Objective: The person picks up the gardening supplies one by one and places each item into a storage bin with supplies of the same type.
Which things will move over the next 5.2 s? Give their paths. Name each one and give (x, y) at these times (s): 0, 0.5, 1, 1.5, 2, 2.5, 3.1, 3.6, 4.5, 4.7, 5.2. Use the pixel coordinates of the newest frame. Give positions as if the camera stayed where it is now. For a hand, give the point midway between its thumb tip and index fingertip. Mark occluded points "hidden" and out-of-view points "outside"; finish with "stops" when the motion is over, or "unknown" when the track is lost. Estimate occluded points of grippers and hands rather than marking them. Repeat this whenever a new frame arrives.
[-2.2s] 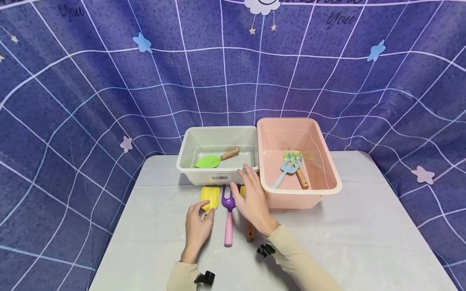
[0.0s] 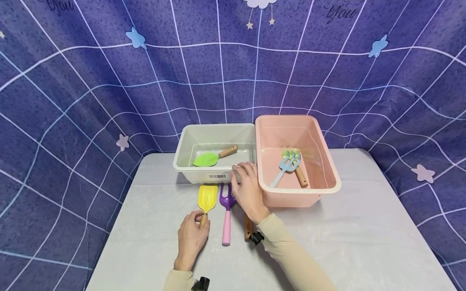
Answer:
yellow shovel with wooden handle: (207, 206) (207, 206) (206, 206) (206, 205) (205, 205) (203, 203) (203, 201) (203, 199) stops
left hand: (200, 216) (198, 216) (198, 215) (196, 214) (194, 213) (192, 212) (191, 210) stops

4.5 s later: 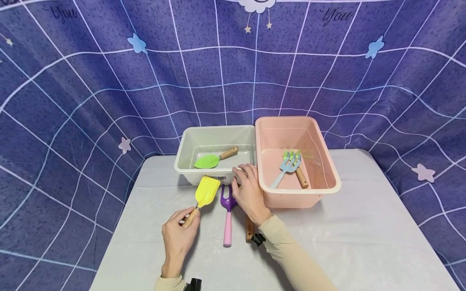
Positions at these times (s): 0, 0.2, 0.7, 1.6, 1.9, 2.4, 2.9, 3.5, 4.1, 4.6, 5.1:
yellow shovel with wooden handle: (203, 200) (204, 198) (203, 197) (202, 191) (202, 189) (203, 189) (204, 186) (205, 182) (207, 176) (206, 173) (205, 170)
left hand: (191, 210) (191, 210) (191, 209) (189, 202) (190, 201) (191, 200) (192, 197) (194, 192) (195, 186) (194, 183) (193, 180)

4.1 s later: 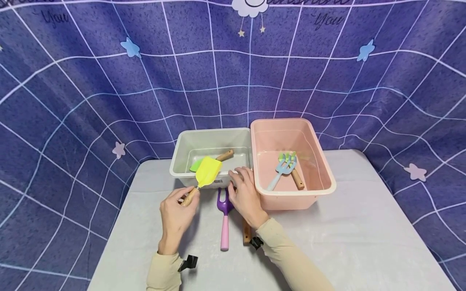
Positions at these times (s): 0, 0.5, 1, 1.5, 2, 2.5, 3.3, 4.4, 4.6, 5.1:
yellow shovel with wooden handle: (202, 179) (201, 177) (201, 174) (199, 171) (200, 168) (200, 166) (201, 162) (205, 157) stops
left hand: (191, 190) (190, 187) (189, 184) (188, 181) (188, 178) (188, 175) (190, 169) (192, 164) stops

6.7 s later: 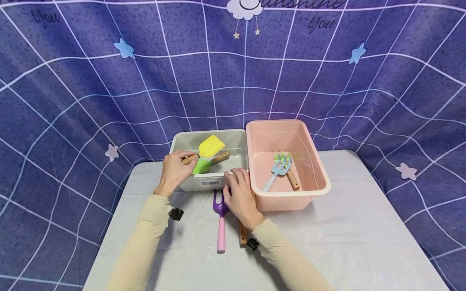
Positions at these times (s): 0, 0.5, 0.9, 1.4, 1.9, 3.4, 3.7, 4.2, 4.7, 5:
yellow shovel with wooden handle: (205, 150) (208, 151) (212, 151) (214, 155) (212, 170) stops
left hand: (191, 155) (194, 155) (198, 155) (201, 156) (201, 154) (197, 160) (197, 161) (197, 167) (199, 177) (201, 183)
right hand: (221, 179) (221, 179) (221, 179) (221, 179) (221, 179) (220, 179) (218, 182) (217, 188) (218, 196) (222, 201)

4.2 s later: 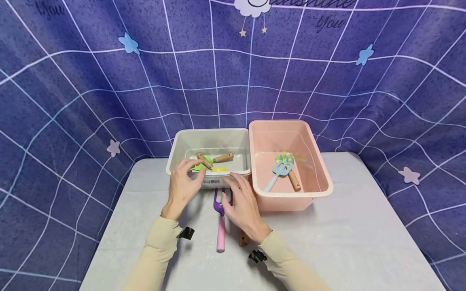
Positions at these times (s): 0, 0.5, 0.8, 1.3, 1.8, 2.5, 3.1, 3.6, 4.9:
left hand: (199, 165) (201, 175) (203, 182) (209, 197) (212, 206) (215, 212) (215, 214) (219, 221) (209, 214)
right hand: (219, 187) (220, 195) (224, 200) (232, 205) (242, 208) (276, 203) (304, 193) (311, 190) (311, 192)

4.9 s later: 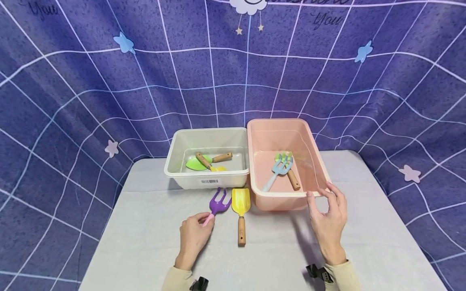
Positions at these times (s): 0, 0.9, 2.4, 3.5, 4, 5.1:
purple rake with pink handle: (212, 214) (215, 213) (215, 208) (217, 199) (220, 194) (224, 184)
left hand: (207, 214) (209, 215) (209, 213) (211, 202) (214, 196) (219, 187)

